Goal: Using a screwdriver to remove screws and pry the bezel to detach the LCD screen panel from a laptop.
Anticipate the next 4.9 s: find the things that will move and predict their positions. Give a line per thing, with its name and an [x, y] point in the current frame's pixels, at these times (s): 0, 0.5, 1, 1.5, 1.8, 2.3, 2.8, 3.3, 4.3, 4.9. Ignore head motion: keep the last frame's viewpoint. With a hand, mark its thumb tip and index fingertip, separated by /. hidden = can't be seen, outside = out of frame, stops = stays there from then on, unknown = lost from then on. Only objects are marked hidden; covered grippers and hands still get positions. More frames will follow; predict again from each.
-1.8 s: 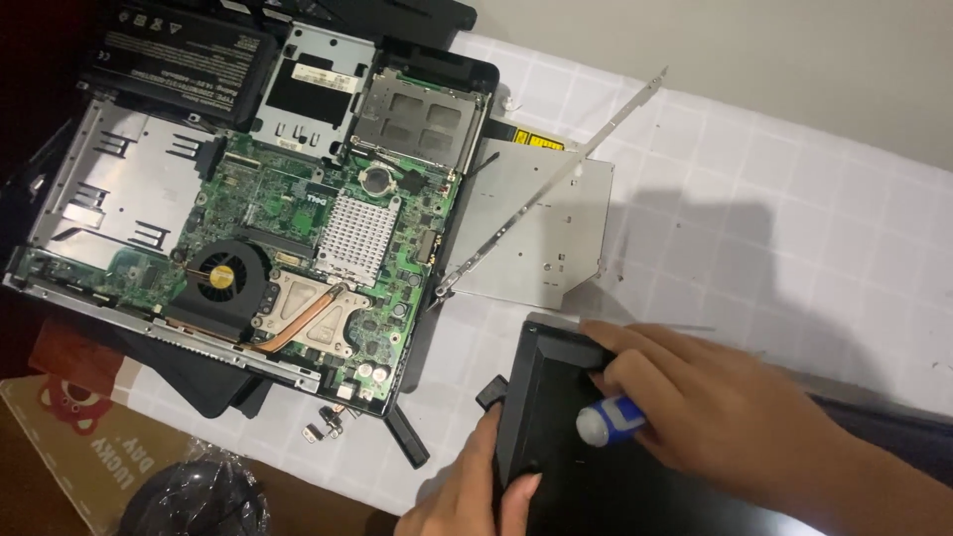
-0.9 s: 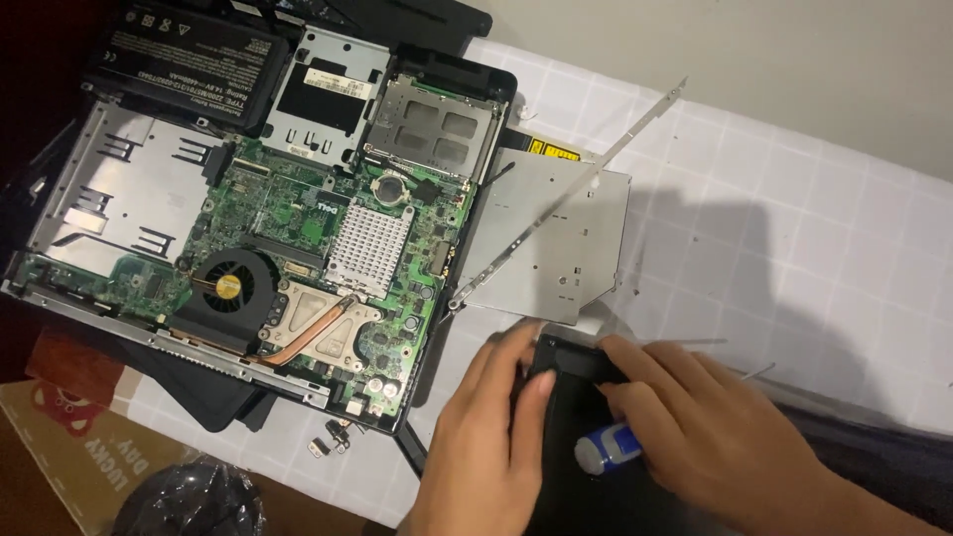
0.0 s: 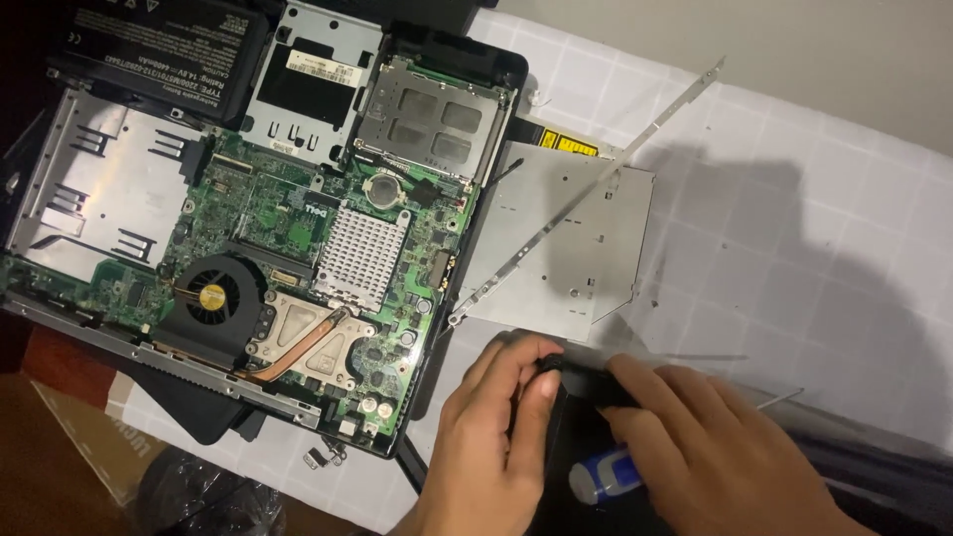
blue-handled screwdriver: [619, 471] [617, 462] [613, 462] [608, 451] [603, 444] [634, 456] [621, 408] [625, 402] [626, 410] [604, 414]
LCD screen panel with black bezel: [715, 491] [700, 494] [694, 481] [701, 483] [701, 487] outside outside outside outside outside
left hand: [544, 379]/[563, 352] [532, 381]/[555, 350] [559, 395]/[557, 342] [562, 398]/[560, 341] [558, 384]/[568, 359] [554, 391]/[565, 388] [542, 424]/[561, 424] [534, 425]/[559, 413] [547, 460]/[510, 507] [582, 508]/[544, 492]
right hand: [634, 432]/[624, 417] [642, 429]/[609, 410] [642, 422]/[613, 412] [649, 411]/[624, 419] [630, 416]/[623, 415] [594, 439]/[642, 430] [580, 441]/[592, 392] [587, 427]/[621, 404] [610, 434]/[615, 395] [569, 439]/[613, 422]

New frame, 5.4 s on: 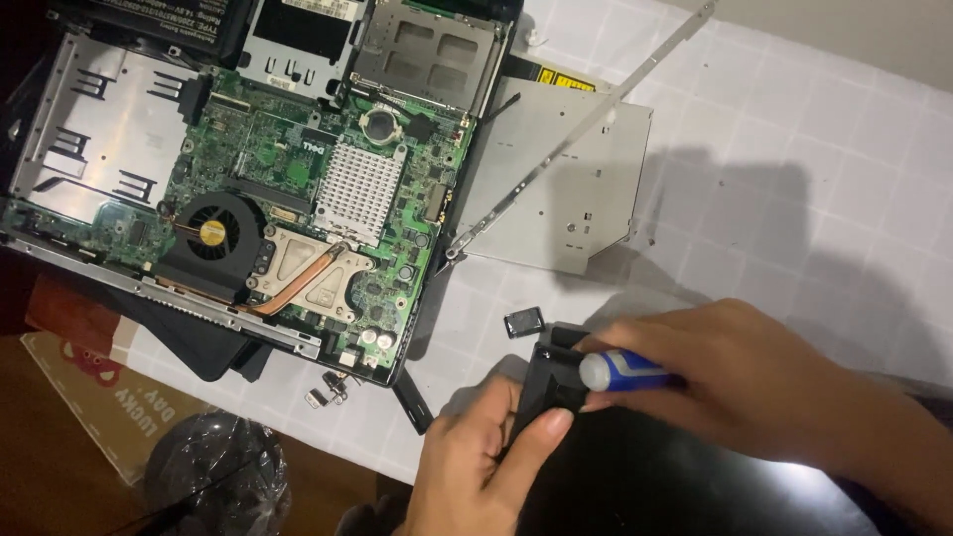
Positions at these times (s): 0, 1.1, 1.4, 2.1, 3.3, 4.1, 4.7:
blue-handled screwdriver: [634, 372] [625, 387] [615, 382] [607, 383] [616, 390] [610, 384] [611, 381]
LCD screen panel with black bezel: [707, 484] [725, 514] [735, 525] outside outside outside outside
left hand: [558, 414]/[533, 448] [546, 403]/[557, 365] [544, 393]/[556, 370] outside [447, 444]/[464, 408] [502, 434]/[537, 382] [512, 441]/[543, 385]
right hand: [600, 412]/[585, 370] [594, 414]/[613, 398] [590, 410]/[610, 389] [579, 420]/[621, 392] [590, 424]/[594, 394] [569, 444]/[611, 410] [566, 465]/[598, 406]

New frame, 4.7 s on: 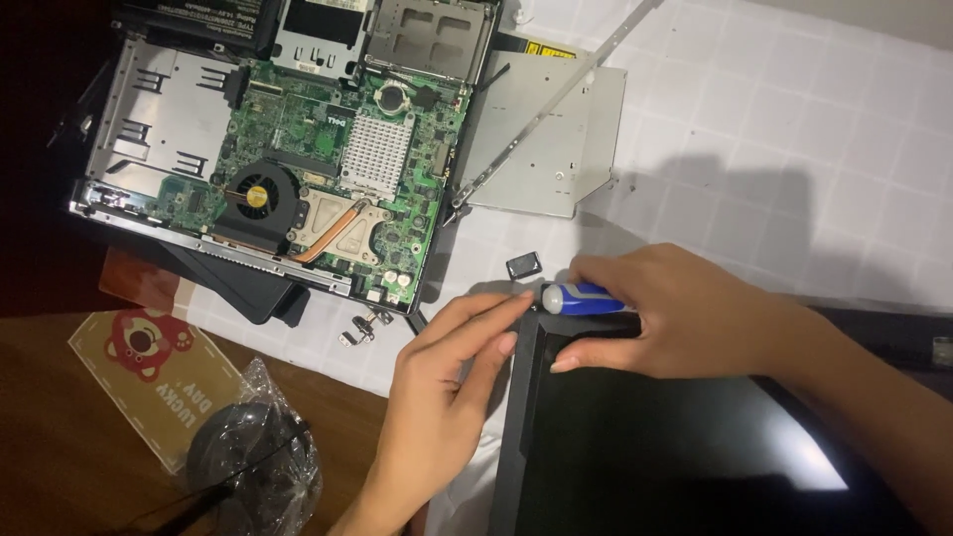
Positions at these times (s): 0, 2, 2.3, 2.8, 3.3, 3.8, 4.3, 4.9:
blue-handled screwdriver: [593, 299] [685, 319] [680, 316] [694, 332] [699, 293] [662, 320] [625, 347] [593, 358]
LCD screen panel with black bezel: [715, 439] [674, 438] [674, 433] [659, 409] [635, 370] [635, 329] [666, 366] [672, 375]
left hand: [505, 336]/[530, 294] [515, 446]/[558, 436] [527, 398]/[564, 362] unknown
right hand: [556, 368]/[584, 325] [731, 313]/[676, 305] [724, 316]/[673, 310] [692, 366]/[656, 328] [721, 284]/[696, 280] [645, 301]/[663, 281] [588, 343]/[615, 323] [598, 322]/[580, 324]

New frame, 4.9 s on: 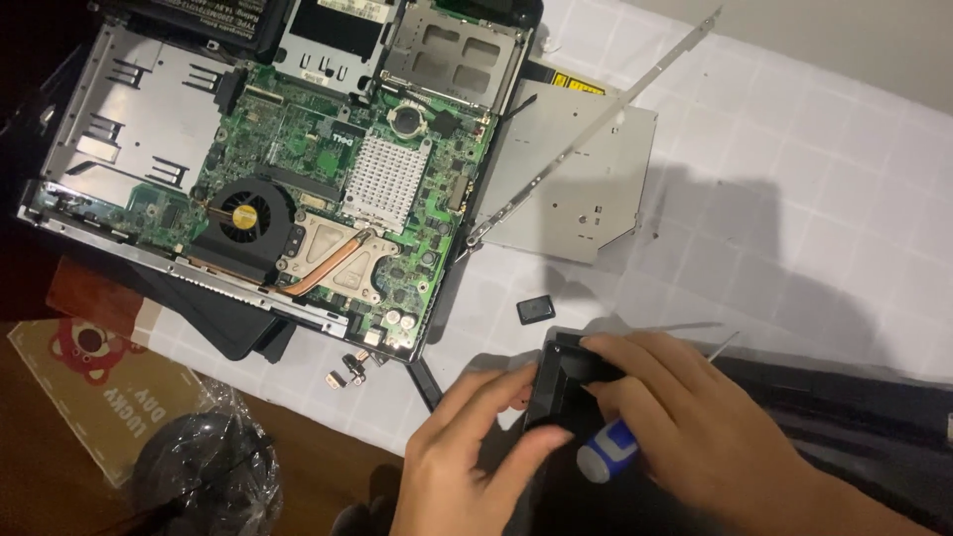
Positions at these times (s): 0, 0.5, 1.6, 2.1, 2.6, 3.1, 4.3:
blue-handled screwdriver: [619, 441] [614, 441] [683, 481] [675, 477] [673, 476] [674, 476] [686, 478]
LCD screen panel with black bezel: [715, 476] [709, 461] [666, 488] [678, 498] [744, 487] [748, 481] [788, 501]
left hand: [564, 433]/[542, 364] [558, 413]/[541, 363] [520, 420]/[538, 376] [525, 405]/[547, 398] [541, 415]/[558, 409] [501, 399]/[546, 363] [622, 397]/[621, 355]
right hand: [627, 400]/[603, 397] [615, 396]/[602, 395] [638, 419]/[680, 449] [633, 419]/[683, 453] [643, 420]/[674, 436] [646, 419]/[676, 443] [661, 429]/[689, 445]

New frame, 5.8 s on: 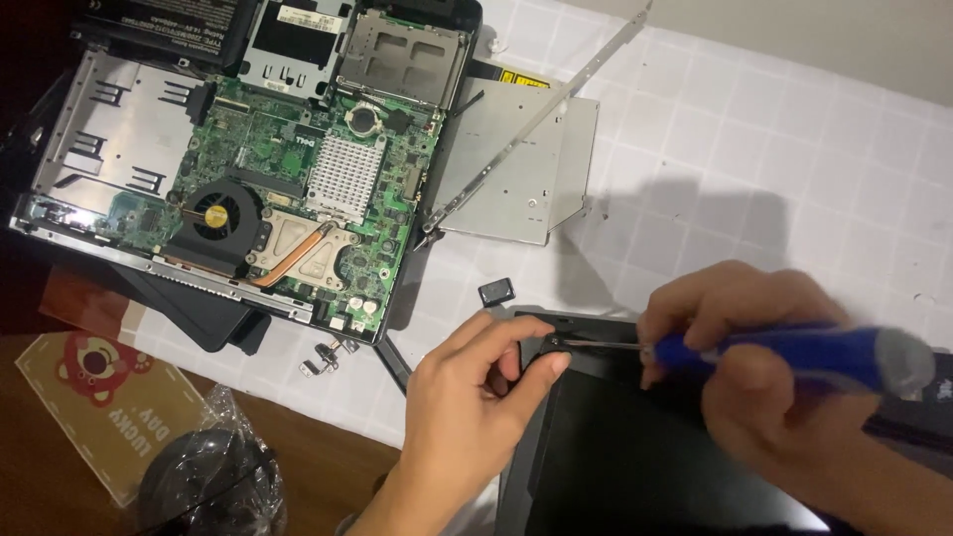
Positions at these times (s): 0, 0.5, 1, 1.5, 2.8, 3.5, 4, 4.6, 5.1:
blue-handled screwdriver: [752, 354] [731, 367] [738, 390] [735, 404] [730, 407] [727, 420] [725, 420] [685, 463] [715, 434]
right hand: [735, 348]/[703, 336] [689, 361]/[672, 352] [693, 377]/[674, 372] [684, 399]/[670, 391] [699, 405]/[677, 389] [689, 422]/[666, 398] [681, 426]/[663, 402] [620, 438]/[625, 431] [658, 429]/[645, 407]

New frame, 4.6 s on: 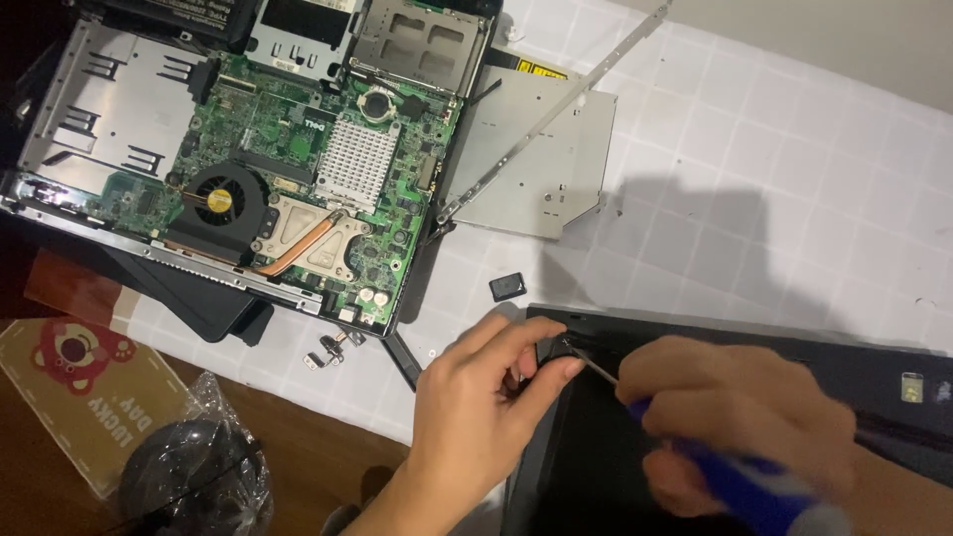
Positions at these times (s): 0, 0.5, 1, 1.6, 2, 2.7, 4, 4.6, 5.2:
blue-handled screwdriver: [718, 465] [747, 435] [691, 407] [646, 400] [680, 403] [619, 316] [642, 375] [635, 353] hidden
LCD screen panel with black bezel: [712, 467] [715, 473] [717, 482] [739, 499] stops
left hand: [572, 361]/[561, 332] [571, 363]/[561, 336] [561, 367]/[559, 335] [720, 507]/[688, 407] [687, 445]/[761, 385] [691, 348]/[745, 302] [652, 373]/[748, 340] [708, 403]/[766, 354] [686, 361]/[789, 338]
right hand: [652, 438]/[653, 430] [689, 429]/[671, 406] [579, 386]/[607, 380] [574, 384]/[601, 409] [663, 397]/[602, 359] [581, 351]/[590, 326] [618, 399]/[581, 341] [591, 364]/[579, 335] [589, 370]/[578, 354]

